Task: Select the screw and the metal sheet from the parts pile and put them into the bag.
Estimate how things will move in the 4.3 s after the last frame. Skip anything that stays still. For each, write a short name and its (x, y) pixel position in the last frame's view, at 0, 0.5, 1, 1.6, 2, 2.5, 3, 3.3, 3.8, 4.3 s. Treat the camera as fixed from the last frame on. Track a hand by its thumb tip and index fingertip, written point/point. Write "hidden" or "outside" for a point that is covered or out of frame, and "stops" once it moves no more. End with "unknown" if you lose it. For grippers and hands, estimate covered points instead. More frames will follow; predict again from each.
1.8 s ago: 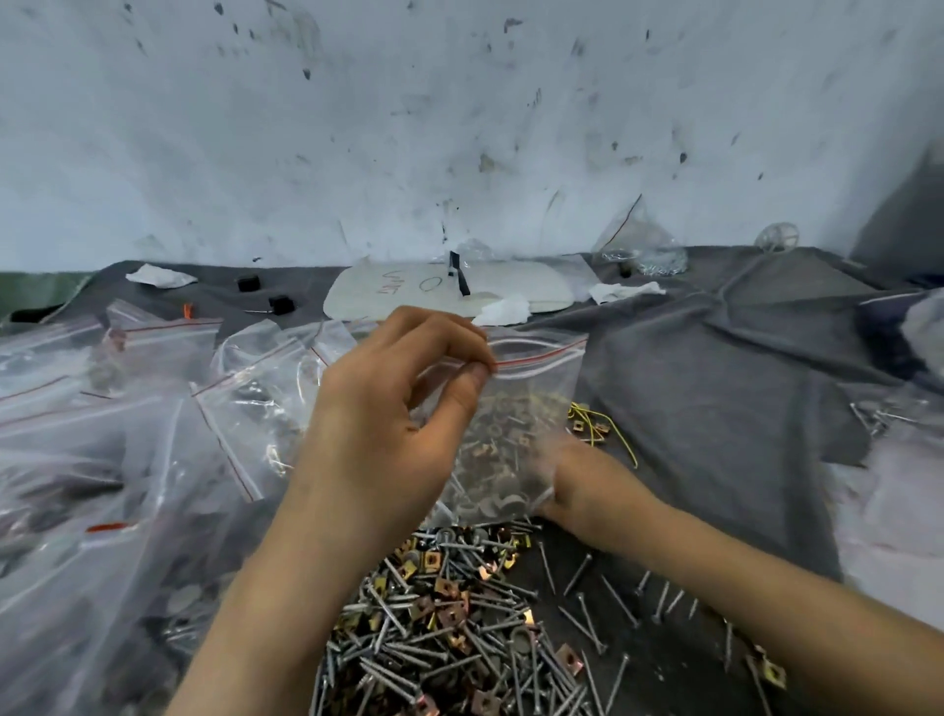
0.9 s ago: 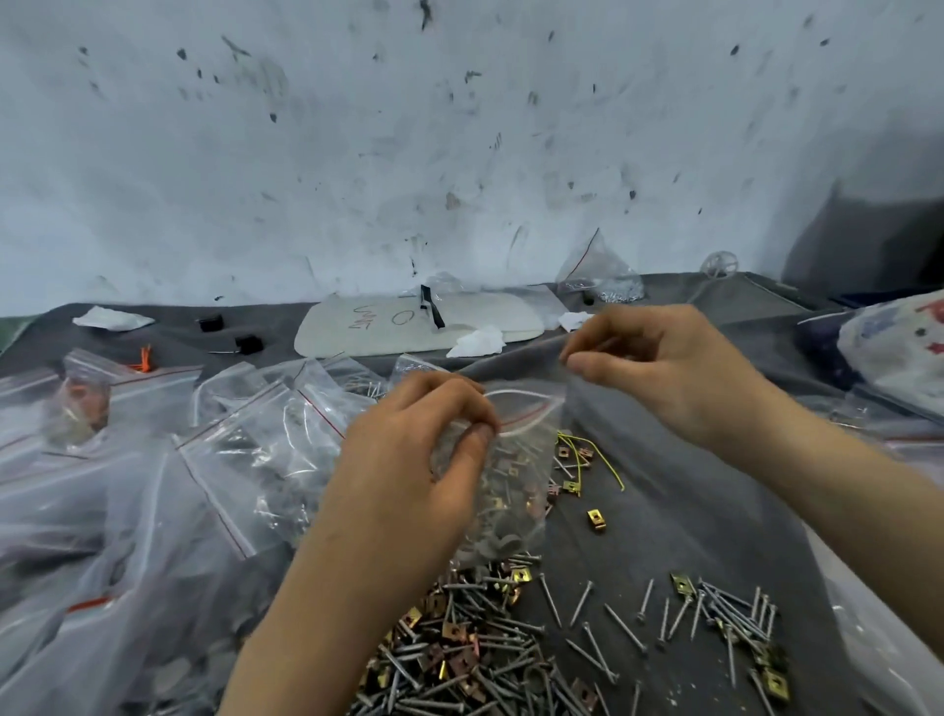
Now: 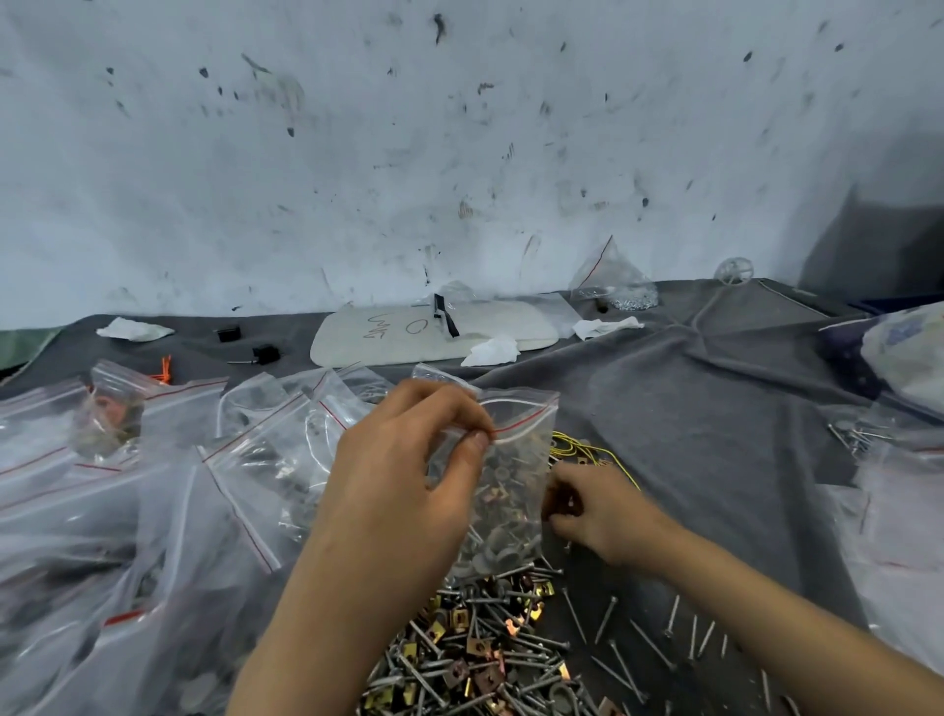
clear zip bag with red seal: (501, 484) (495, 489) (518, 513) (514, 522) (516, 523) (527, 530) (547, 528) (549, 534) (544, 541) (540, 525)
copper-colored metal clip: hidden hidden (541, 444) (530, 447) (534, 453) (539, 461) (551, 449) (560, 466) (562, 456) (554, 434)
brass-colored metal clip: hidden hidden (551, 454) (538, 455) (544, 461) (551, 468) (562, 457) (571, 472) (573, 461) (568, 438)
left hand: (482, 434)/(507, 442) (497, 449)/(521, 418) (547, 467)/(552, 452) (537, 457)/(528, 446) (536, 449)/(522, 472) (544, 473)/(552, 476) (551, 466)/(554, 475) (556, 473)/(563, 479) (566, 464)/(557, 459) (588, 445)/(602, 406)
right hand: (548, 517)/(539, 502) (557, 472)/(545, 455) (546, 457)/(546, 446) (525, 476)/(524, 451) (551, 489)/(532, 462) (547, 479)/(542, 470) (564, 468)/(548, 459) (567, 483)/(564, 478) (574, 477)/(555, 469) (573, 457)/(571, 465)

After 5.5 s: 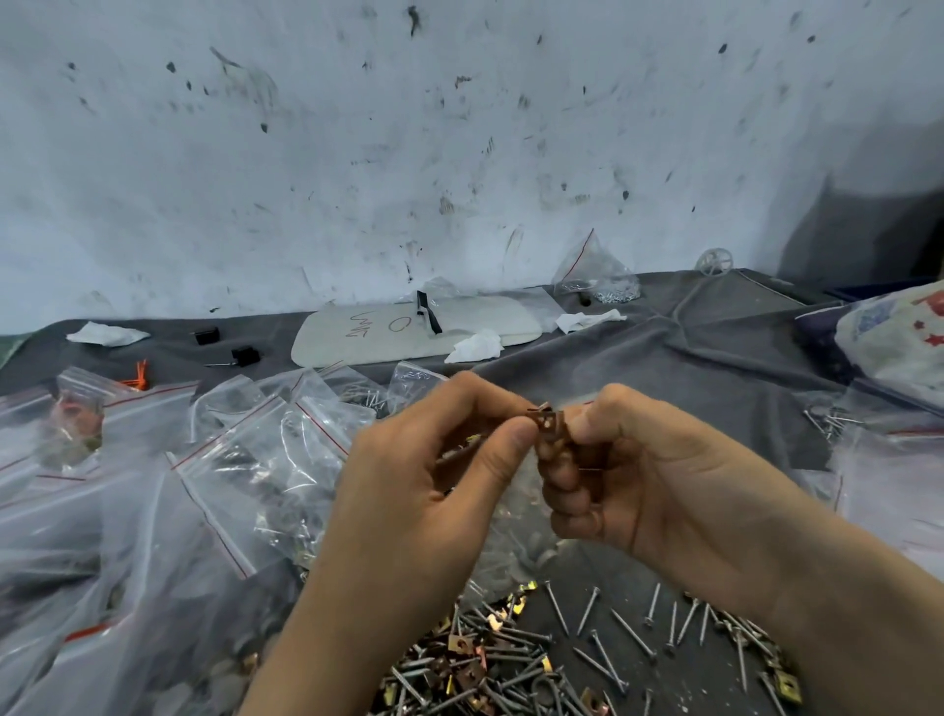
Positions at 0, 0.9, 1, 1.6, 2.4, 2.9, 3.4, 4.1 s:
clear zip bag with red seal: (522, 509) (535, 513) (537, 513) (541, 522) (496, 516) (503, 521) (513, 537) (540, 521)
copper-colored metal clip: (543, 416) (544, 422) (541, 417) (552, 430) (468, 403) (486, 407) (506, 419) hidden
brass-colored metal clip: (553, 427) hidden hidden hidden (579, 399) (542, 404) hidden hidden
left hand: (545, 428)/(547, 429) (535, 420)/(551, 447) (536, 416)/(553, 438) (558, 441)/(568, 432) (455, 407)/(480, 400) (468, 408)/(493, 405) (512, 415)/(517, 411) (563, 498)/(523, 493)
right hand: (565, 442)/(554, 464) (522, 454)/(507, 401) (517, 452)/(517, 405) (536, 464)/(553, 469) (579, 412)/(580, 420) (539, 410)/(544, 413) (533, 464)/(540, 485) (557, 428)/(548, 432)

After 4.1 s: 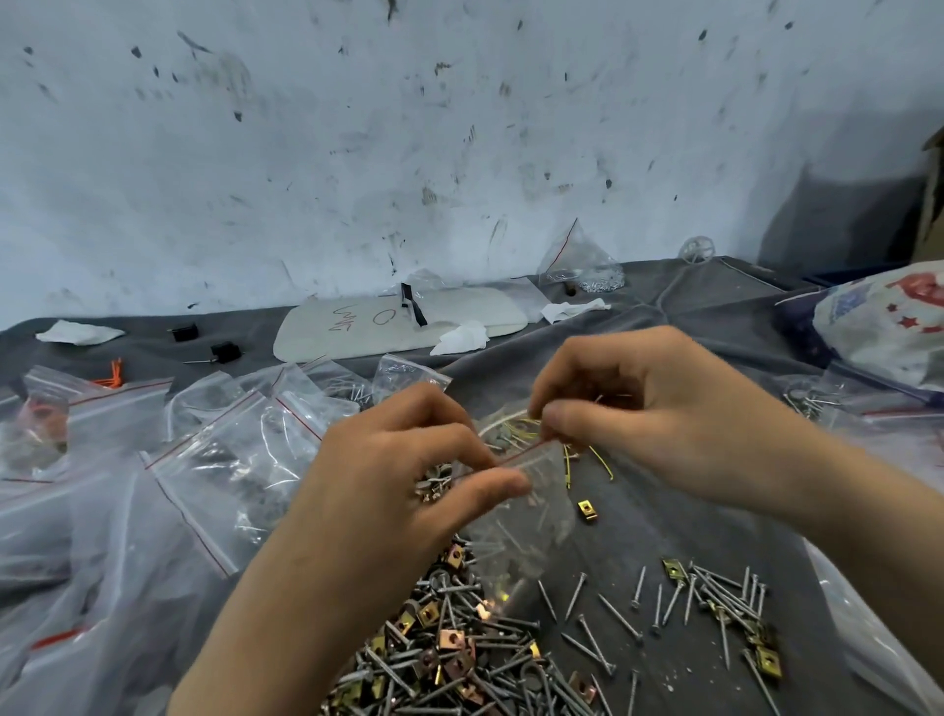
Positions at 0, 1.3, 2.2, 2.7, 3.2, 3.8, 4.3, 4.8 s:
clear zip bag with red seal: (524, 509) (436, 501) (431, 493) (430, 493) (430, 481) (417, 457) (410, 478) (442, 475)
left hand: (545, 485)/(507, 482) (457, 425)/(460, 442) (426, 411)/(435, 420) (422, 414)/(434, 424) (431, 424)/(446, 432) (393, 399)/(410, 407) (390, 398)/(404, 408) (433, 427)/(438, 431)
right hand: (539, 416)/(530, 421) (476, 386)/(472, 375) (463, 504)/(463, 498) (461, 508)/(461, 502) (478, 349)/(474, 330) (496, 450)/(482, 445) (491, 495)/(493, 495) (517, 328)/(523, 306)

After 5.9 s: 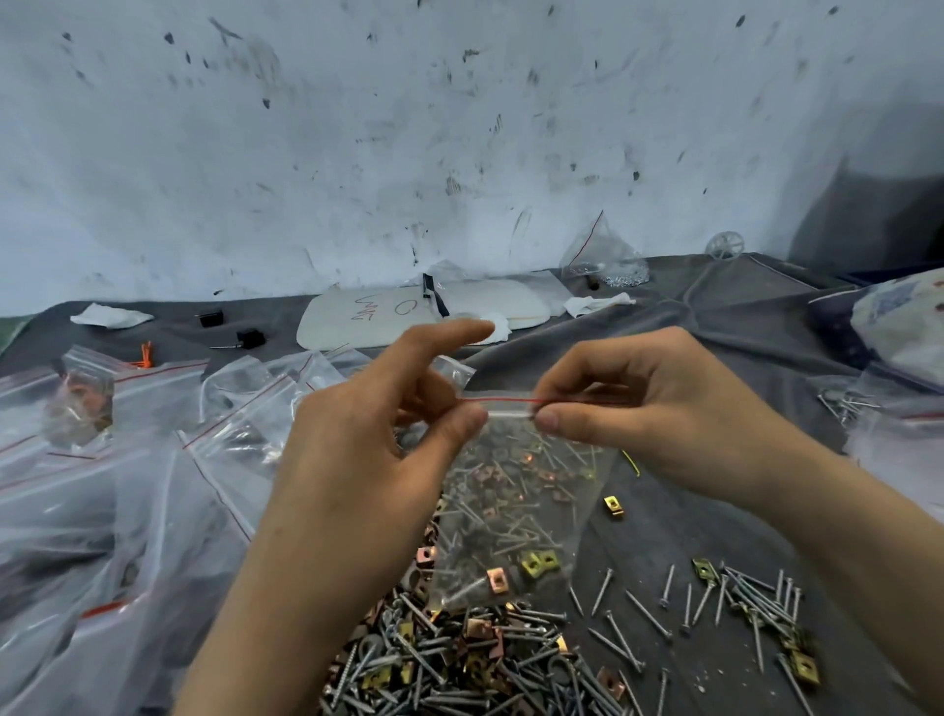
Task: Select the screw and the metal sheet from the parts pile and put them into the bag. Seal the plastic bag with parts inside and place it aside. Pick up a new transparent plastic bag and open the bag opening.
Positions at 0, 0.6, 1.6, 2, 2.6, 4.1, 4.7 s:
clear zip bag with red seal: (516, 502) (520, 521) (537, 498) (522, 495) (474, 373) stops
second clear zip bag with red seal: hidden hidden hidden hidden (925, 472) (559, 501) (497, 520)
left hand: (495, 422)/(516, 321) (517, 431)/(551, 313) (520, 420)/(498, 451) (512, 418)/(499, 401) (387, 329)/(349, 268) (588, 456)/(567, 446) (561, 435)/(511, 459)
right hand: (528, 430)/(531, 425) (512, 447)/(526, 451) (576, 425)/(647, 456) (614, 407)/(628, 433) (779, 480)/(819, 475) (507, 420)/(531, 423) (554, 416)/(564, 433)

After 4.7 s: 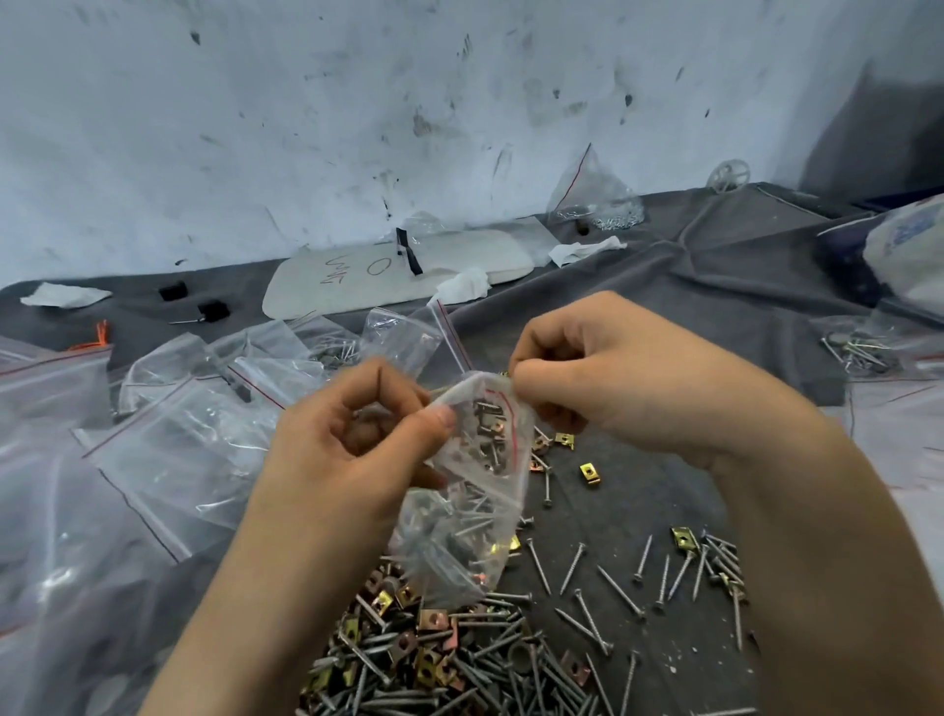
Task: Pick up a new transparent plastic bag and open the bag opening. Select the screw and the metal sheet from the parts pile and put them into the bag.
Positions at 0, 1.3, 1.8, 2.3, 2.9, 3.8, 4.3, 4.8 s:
second clear zip bag with red seal: (465, 495) (489, 472) (484, 448) (486, 445) (443, 419) (489, 447) (444, 418) (423, 417)
left hand: (492, 420)/(433, 451) (472, 479)/(478, 500) (460, 429)/(464, 446) (458, 429)/(460, 446) (392, 389)/(407, 385) (459, 412)/(472, 424) (402, 389)/(421, 385) (372, 382)/(399, 380)
right hand: (490, 395)/(511, 410) (539, 330)/(536, 327) (544, 360)/(536, 355) (525, 368)/(520, 373) (528, 351)/(520, 349) (456, 322)/(465, 302) (496, 473)/(494, 471) (476, 490)/(499, 490)

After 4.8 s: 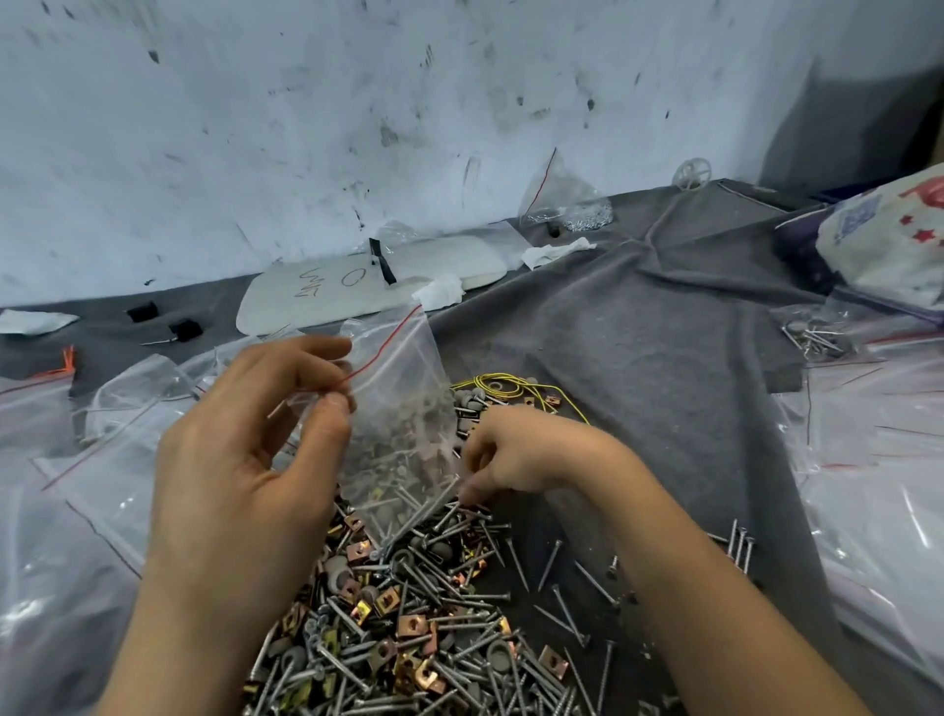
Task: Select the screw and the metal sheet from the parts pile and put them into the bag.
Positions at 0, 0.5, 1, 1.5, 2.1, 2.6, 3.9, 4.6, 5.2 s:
second clear zip bag with red seal: (395, 425) (447, 442) (402, 421) (404, 421) (436, 432) (433, 431) (416, 418) (397, 414) (462, 444)
left hand: (328, 394)/(356, 391) (401, 422)/(416, 432) (332, 395)/(354, 391) (334, 398)/(360, 391) (381, 414)/(400, 409) (367, 407)/(384, 400) (347, 399)/(366, 391) (324, 390)/(354, 390) (410, 417)/(426, 423)
right hand: (453, 494)/(474, 492) (434, 311)/(440, 306) (461, 477)/(473, 474) (466, 492)/(453, 470) (483, 293)/(487, 281) (470, 352)/(450, 352) (472, 309)/(461, 313) (474, 405)/(477, 395) (438, 353)/(441, 331)

